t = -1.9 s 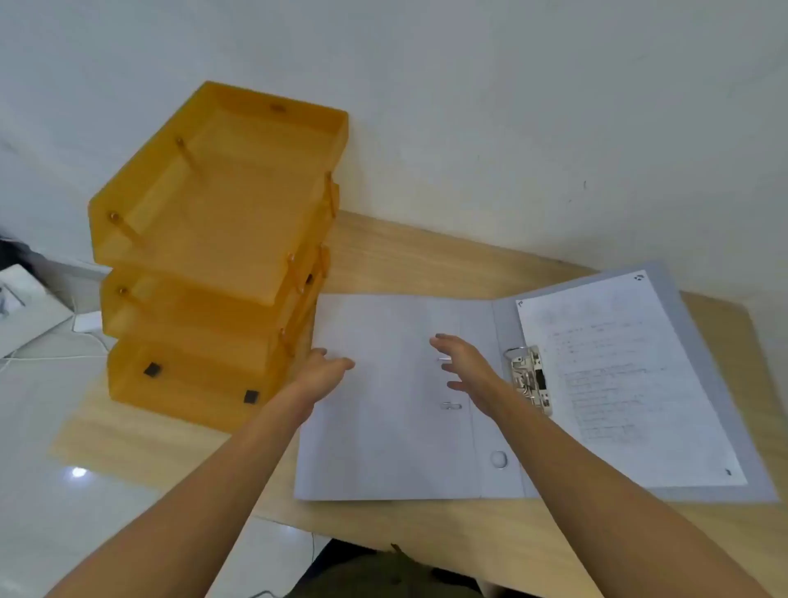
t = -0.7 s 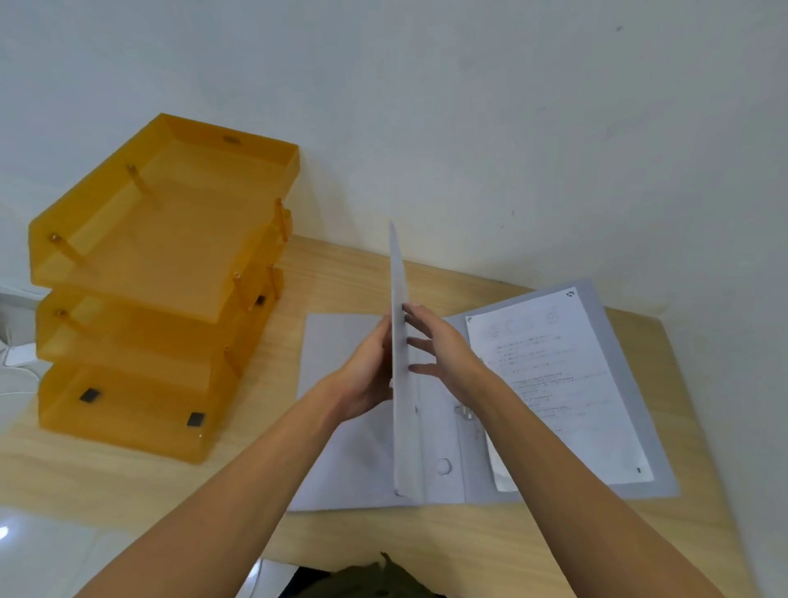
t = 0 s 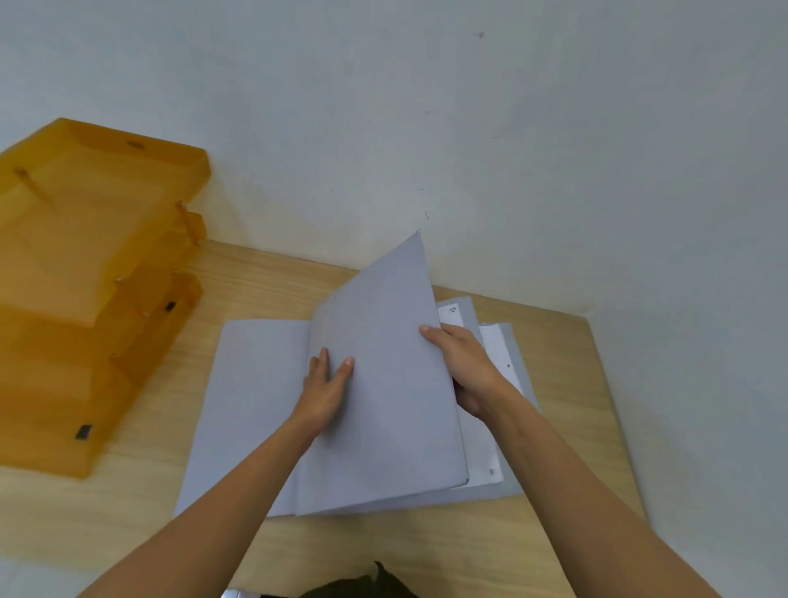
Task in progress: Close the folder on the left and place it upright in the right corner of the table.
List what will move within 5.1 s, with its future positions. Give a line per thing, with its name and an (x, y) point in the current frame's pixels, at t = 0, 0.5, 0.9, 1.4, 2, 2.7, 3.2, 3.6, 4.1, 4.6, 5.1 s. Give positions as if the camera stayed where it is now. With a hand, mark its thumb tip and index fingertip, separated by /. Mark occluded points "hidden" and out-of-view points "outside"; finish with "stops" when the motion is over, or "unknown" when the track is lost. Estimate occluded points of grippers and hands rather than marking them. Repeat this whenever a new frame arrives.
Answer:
grey lever arch binder: (394, 392) (366, 402) (368, 404) (373, 378) (476, 288) (593, 346) (606, 341) (614, 328) (627, 333) (625, 331) (645, 343)
left hand: (350, 358)/(324, 349) (303, 409)/(301, 417) (301, 416)/(298, 423) (276, 337)/(301, 346) (485, 297)/(463, 262) (644, 402)/(635, 346) (668, 407)/(636, 336) (690, 394)/(645, 327) (684, 396)/(654, 337) (665, 396)/(648, 348) (531, 361)/(528, 353)
right hand: (422, 331)/(406, 335) (433, 372)/(436, 356) (428, 387)/(433, 386) (435, 338)/(439, 365) (442, 340)/(509, 269) (616, 431)/(633, 379) (650, 414)/(655, 392) (683, 409)/(691, 387) (682, 416)/(704, 394) (682, 431)/(683, 407) (554, 389)/(549, 372)

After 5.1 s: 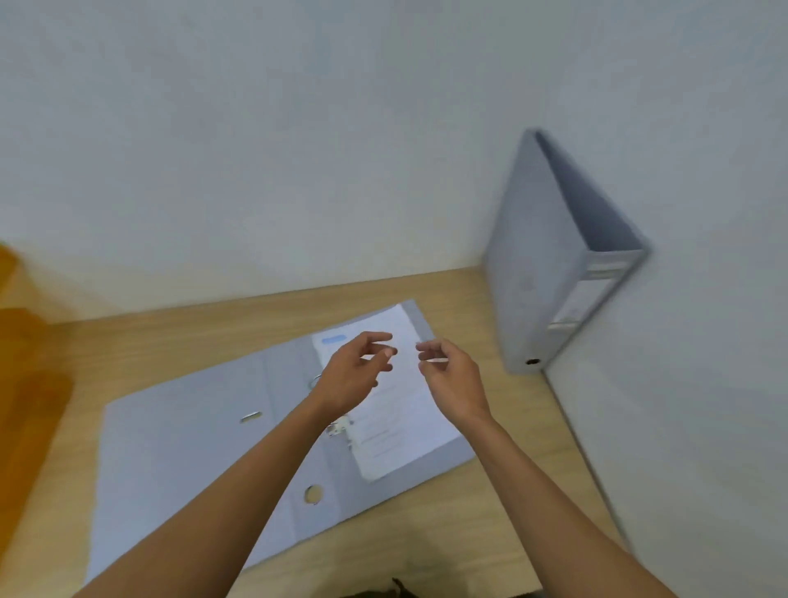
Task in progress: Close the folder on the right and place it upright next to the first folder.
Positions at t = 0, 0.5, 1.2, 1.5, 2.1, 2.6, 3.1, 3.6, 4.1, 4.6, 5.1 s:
grey lever arch binder with blue-logo papers: (289, 432) (289, 432) (297, 415) (283, 409) (307, 402) (340, 382) (378, 391) (385, 397) (388, 391) (357, 351) (393, 309)
left hand: (388, 348)/(392, 337) (145, 460)/(152, 460) (94, 460)/(102, 467) (95, 422)/(124, 424) (193, 353)/(240, 349) (305, 362)/(281, 353) (326, 418)/(325, 424) (352, 427)/(343, 424) (361, 419)/(358, 408) (304, 350)/(317, 347) (407, 337)/(397, 314)
right hand: (426, 364)/(415, 349) (236, 445)/(238, 424) (199, 446)/(228, 413) (181, 416)/(202, 408) (183, 354)/(189, 358) (338, 368)/(329, 358) (444, 396)/(440, 383) (460, 408)/(453, 380) (449, 407)/(451, 382) (424, 363)/(428, 337) (404, 393)/(425, 280)

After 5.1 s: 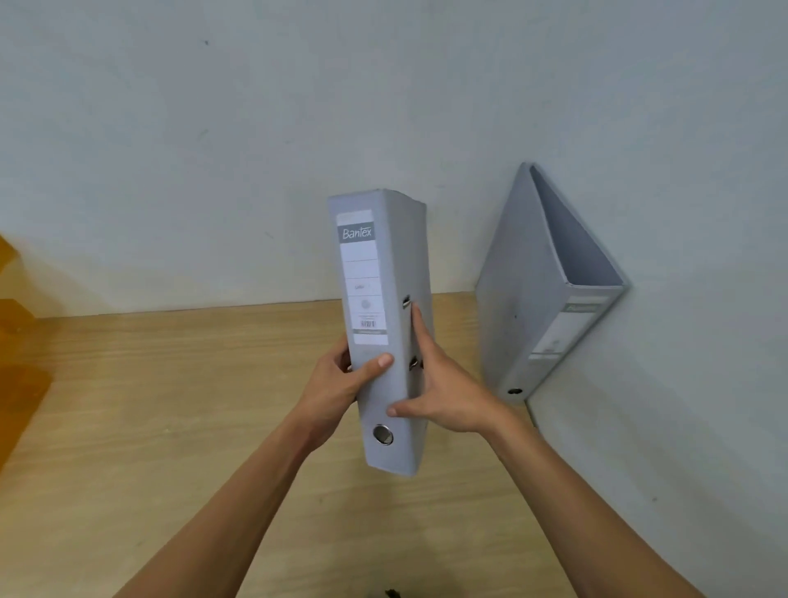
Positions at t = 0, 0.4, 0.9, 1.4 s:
grey lever arch binder with blue-logo papers: (384, 327) (439, 295) (498, 319) (502, 290)
left hand: (391, 355)/(385, 332) (445, 386)/(432, 332) (491, 401)/(464, 334) (497, 369)/(470, 315)
right hand: (383, 412)/(415, 300) (459, 395)/(478, 321) (501, 391)/(504, 366) (511, 389)/(511, 372)

